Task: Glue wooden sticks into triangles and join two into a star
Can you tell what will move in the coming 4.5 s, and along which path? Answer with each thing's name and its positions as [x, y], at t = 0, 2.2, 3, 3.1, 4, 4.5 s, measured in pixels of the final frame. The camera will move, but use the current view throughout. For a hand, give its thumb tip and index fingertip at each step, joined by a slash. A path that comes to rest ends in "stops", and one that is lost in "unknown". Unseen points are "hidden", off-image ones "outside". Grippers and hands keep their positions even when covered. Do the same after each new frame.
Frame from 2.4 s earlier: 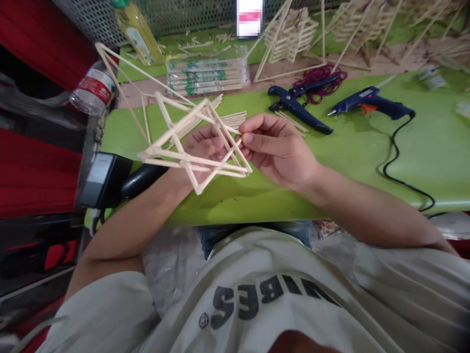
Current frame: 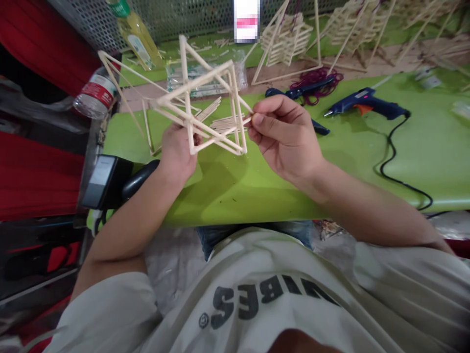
wooden stick star: [209, 100] hidden [273, 45] [262, 54] [223, 122] [225, 109]
left hand: [197, 119]/[194, 125] [196, 106]/[195, 118] [225, 137]/[225, 134] [217, 130]/[217, 122] [210, 124]/[201, 110] [198, 139]/[170, 99]
right hand: [246, 111]/[260, 112] outside/[444, 61] [320, 43]/[335, 45] [309, 53]/[325, 55] [246, 125]/[264, 118] [260, 107]/[262, 111]

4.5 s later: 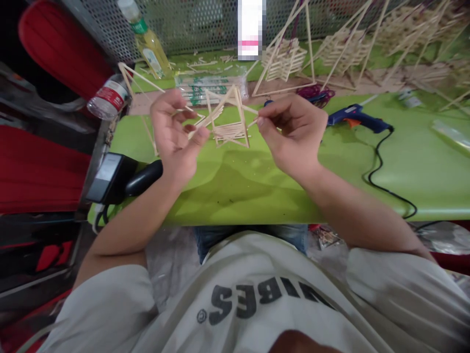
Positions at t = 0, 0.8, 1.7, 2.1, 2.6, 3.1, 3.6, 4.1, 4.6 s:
wooden stick star: [226, 117] [227, 118] [213, 132] [213, 133] [216, 139] [216, 143] [222, 151] [222, 153] [223, 156]
right hand: [256, 116]/[259, 120] [253, 115]/[258, 115] [245, 135]/[241, 137] [245, 137]/[240, 140] [240, 141]/[239, 142] [241, 140]/[240, 142] [242, 140]/[244, 140] [246, 143]/[243, 142] [244, 144]/[242, 146]

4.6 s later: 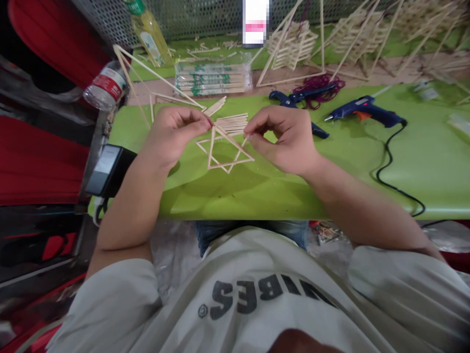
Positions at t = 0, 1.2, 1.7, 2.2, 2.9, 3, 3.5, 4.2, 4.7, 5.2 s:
wooden stick star: [225, 149] [229, 174] [229, 175] [233, 180] [222, 164] [222, 160] [220, 160] [229, 125] [221, 143] [225, 144]
left hand: [211, 119]/[204, 127] [227, 151]/[211, 153] [224, 159]/[216, 157] [222, 140]/[207, 147] [234, 153]/[228, 153] [234, 151]/[230, 153] [231, 142]/[228, 147] [216, 133]/[222, 138] [215, 153]/[204, 165] [224, 159]/[214, 166]
right hand: [247, 137]/[246, 139] [245, 157]/[240, 156] [241, 161]/[240, 159] [243, 160]/[239, 159] [237, 143]/[241, 136] [237, 143]/[241, 135] [237, 143]/[240, 137] [250, 112]/[261, 108] [241, 129]/[250, 123] [242, 131]/[249, 124]

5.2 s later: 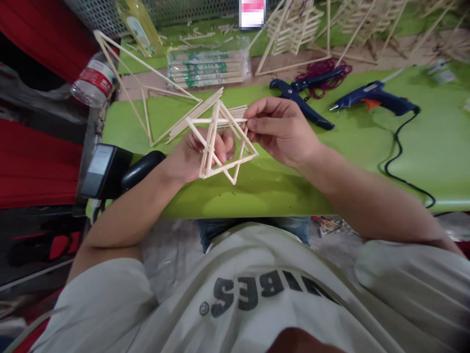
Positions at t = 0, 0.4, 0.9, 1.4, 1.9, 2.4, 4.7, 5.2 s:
wooden stick star: [222, 140] [226, 130] [304, 21] outside [317, 5] [291, 28] hidden hidden
left hand: [222, 157]/[212, 164] [218, 128]/[212, 140] [209, 101]/[203, 121] [182, 85]/[190, 106] [194, 85]/[195, 113] [220, 118]/[212, 119] unknown
right hand: [241, 125]/[249, 116] [247, 112]/[257, 106] [318, 46]/[334, 34] outside [339, 25]/[359, 22] [302, 57]/[301, 56] unknown

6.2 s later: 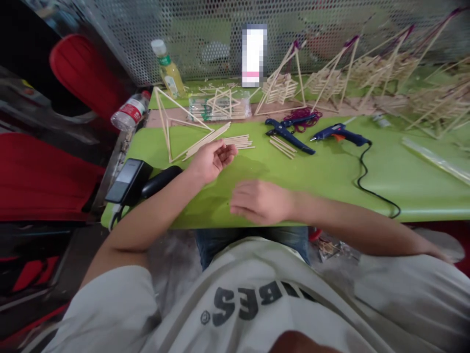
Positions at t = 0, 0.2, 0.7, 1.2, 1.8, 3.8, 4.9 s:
left hand: [227, 138]/[224, 145] [226, 129]/[241, 142] [222, 133]/[258, 149] [238, 144]/[266, 152] [222, 131]/[254, 150] [235, 143]/[234, 150] [223, 154]/[227, 155]
right hand: [230, 212]/[238, 214] [238, 196]/[242, 196] [252, 155]/[259, 155] [263, 158]/[264, 160] [256, 153]/[259, 153] unknown

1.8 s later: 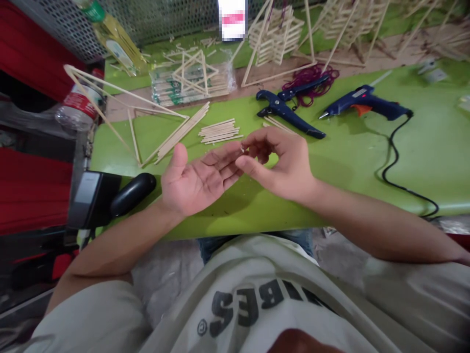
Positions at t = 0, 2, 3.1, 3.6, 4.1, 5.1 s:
left hand: [179, 131]/[236, 148] [210, 138]/[212, 147] [202, 149]/[209, 150] [158, 248]/[153, 252] unknown

